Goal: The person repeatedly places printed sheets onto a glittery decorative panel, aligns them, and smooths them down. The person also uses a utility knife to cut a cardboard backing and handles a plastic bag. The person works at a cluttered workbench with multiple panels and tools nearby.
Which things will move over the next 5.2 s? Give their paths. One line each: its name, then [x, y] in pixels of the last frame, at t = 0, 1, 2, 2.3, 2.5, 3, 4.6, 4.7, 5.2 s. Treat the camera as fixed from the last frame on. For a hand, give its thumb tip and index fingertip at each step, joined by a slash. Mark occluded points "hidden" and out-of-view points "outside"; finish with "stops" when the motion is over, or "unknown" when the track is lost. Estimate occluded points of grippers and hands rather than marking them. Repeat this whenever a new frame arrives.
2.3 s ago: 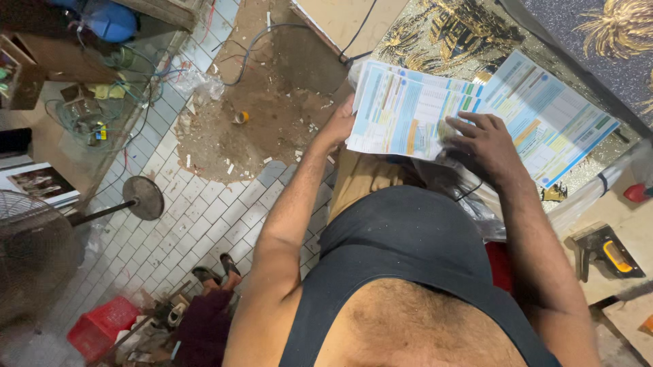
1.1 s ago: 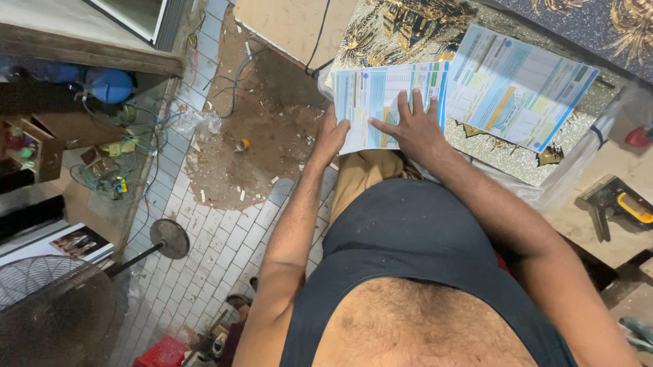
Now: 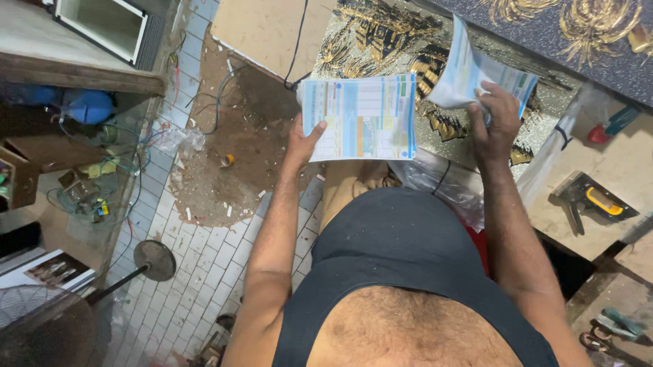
stack of printed sheets: [359, 117] [396, 116] [425, 112] [421, 106] [415, 92] [418, 91] [289, 42] [279, 37] [237, 19]
silver glitter panel with gold design: [434, 76] [434, 76] [434, 76] [434, 76] [434, 76] [434, 76] [451, 100] [447, 100] [469, 63]
left hand: [324, 123]/[319, 113] [349, 111]/[349, 108] [366, 113]/[369, 100] [374, 106]/[367, 85] [370, 94]/[364, 77] [365, 97]/[359, 81] [266, 90]/[263, 79] [257, 85]/[254, 76] [221, 72]/[220, 62]
right hand: [471, 103]/[476, 102] [385, 145]/[386, 133] [456, 132]/[469, 122] [454, 124]/[470, 117] [452, 115]/[466, 105] [448, 112]/[451, 106] [510, 177]/[504, 178] [504, 179]/[495, 181] unknown

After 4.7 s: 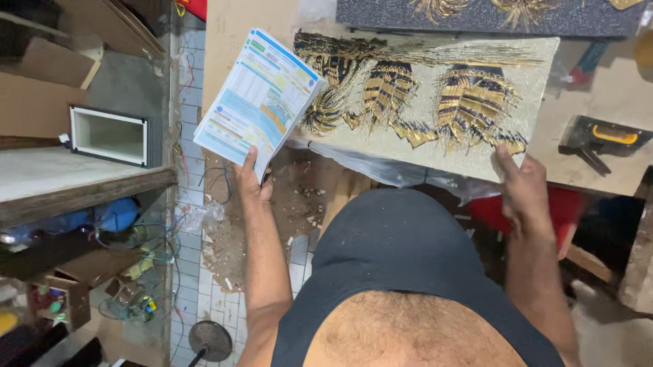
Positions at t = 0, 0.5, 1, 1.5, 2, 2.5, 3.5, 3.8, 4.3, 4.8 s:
stack of printed sheets: [259, 103] [221, 101] [200, 110] [185, 137] [186, 193] [212, 288] outside outside outside outside
silver glitter panel with gold design: [420, 100] [427, 62] [433, 23] outside outside hidden hidden hidden hidden hidden
clear plastic bag: [398, 171] [398, 171] [398, 171] [330, 108] [345, 139] hidden hidden hidden hidden hidden
left hand: [254, 148]/[248, 141] [220, 149]/[217, 141] [203, 158]/[198, 148] [192, 183]/[184, 172] [206, 234]/[200, 228] [235, 323]/[226, 318] outside outside outside outside

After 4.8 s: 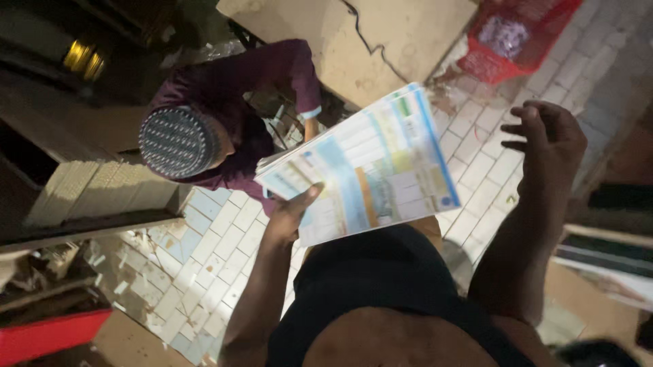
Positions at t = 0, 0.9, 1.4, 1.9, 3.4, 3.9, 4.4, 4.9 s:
stack of printed sheets: [359, 168] [301, 154] [309, 157] [297, 147] outside outside outside outside
bundle of cardboard-backed panels: hidden outside outside outside [399, 69] [306, 226] [207, 299] outside
black tying cord: hidden outside outside hidden [384, 50] [258, 248] [159, 338] outside
left hand: [316, 188]/[319, 178] [325, 180]/[316, 182] [341, 184]/[332, 184] [348, 204]/[337, 201] outside outside outside outside
right hand: [528, 109]/[525, 103] outside outside outside [453, 46]/[480, 47] [289, 198]/[311, 197] [158, 300]/[170, 291] outside

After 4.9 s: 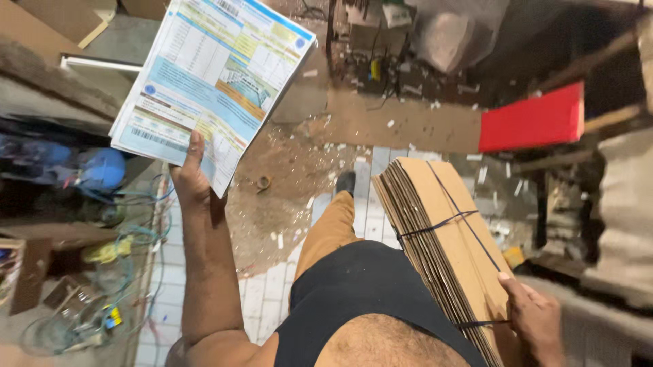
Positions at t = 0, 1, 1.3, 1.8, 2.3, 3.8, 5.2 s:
stack of printed sheets: [214, 87] outside outside outside outside outside outside
bundle of cardboard-backed panels: [449, 255] outside outside outside stops
black tying cord: [461, 216] outside outside outside stops
left hand: [196, 133]/[188, 114] outside outside outside outside outside outside
right hand: [506, 276]/[507, 296] outside outside outside unknown

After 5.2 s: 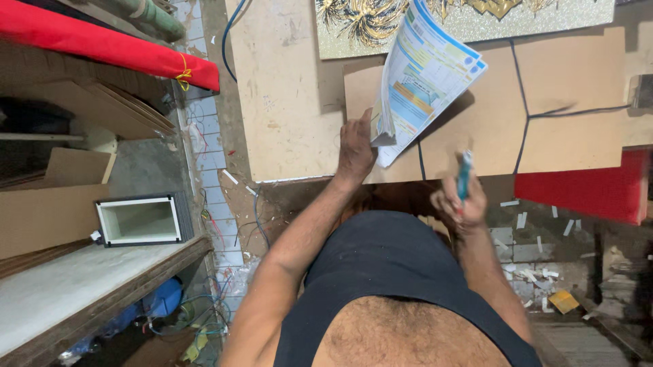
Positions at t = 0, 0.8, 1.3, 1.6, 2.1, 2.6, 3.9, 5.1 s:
stack of printed sheets: [423, 82] [411, 93] [407, 97] [364, 78] [363, 75] [285, 95] [297, 258] [311, 210]
silver glitter panel with gold design: [469, 15] [469, 15] [469, 15] [469, 15] [469, 15] [469, 15] outside outside
teal and red utility knife: [463, 181] [492, 166] outside [457, 165] [438, 182] [537, 152] [636, 78] [636, 78]
black tying cord: [527, 115] [522, 127] [387, 131] stops
left hand: [371, 134]/[369, 107] [371, 134]/[370, 112] [367, 137]/[364, 119] [337, 118]/[341, 110] [337, 111]/[347, 107] [272, 143]/[283, 130] [321, 289]/[310, 271] [321, 253]/[309, 240]
right hand: [489, 169]/[471, 150] [509, 160]/[498, 156] outside [470, 167]/[472, 172] [436, 164]/[432, 186] [534, 155]/[547, 154] outside [480, 81]/[499, 49]

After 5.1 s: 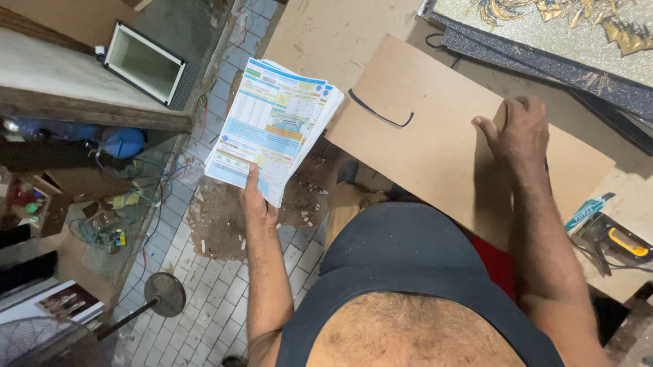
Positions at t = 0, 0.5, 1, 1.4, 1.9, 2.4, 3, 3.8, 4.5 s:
stack of printed sheets: [271, 128] [252, 96] [283, 55] [267, 39] [300, 63] [296, 65] [327, 81] [364, 116] [382, 111]
gold glitter panel with cardboard back: [464, 143] [451, 148] [480, 88] [453, 131] [464, 140] stops
printed sheet: hidden hidden [450, 52] [402, 97] [410, 100] [415, 103] [417, 105] [409, 88] hidden
left hand: [254, 165]/[254, 153] [229, 126]/[233, 110] [247, 79]/[259, 73] [237, 62]/[247, 51] [258, 88]/[265, 83] [254, 91]/[265, 90] [284, 99]/[295, 100] [346, 108]/[355, 112] [344, 108]/[351, 103]
right hand: [475, 122]/[507, 106] [472, 124]/[503, 138] [480, 153]/[484, 159] [436, 170]/[456, 172] [430, 123]/[462, 124] [444, 124]/[458, 126] [459, 128]/[461, 126] [386, 126]/[378, 112] [463, 100]/[480, 93]

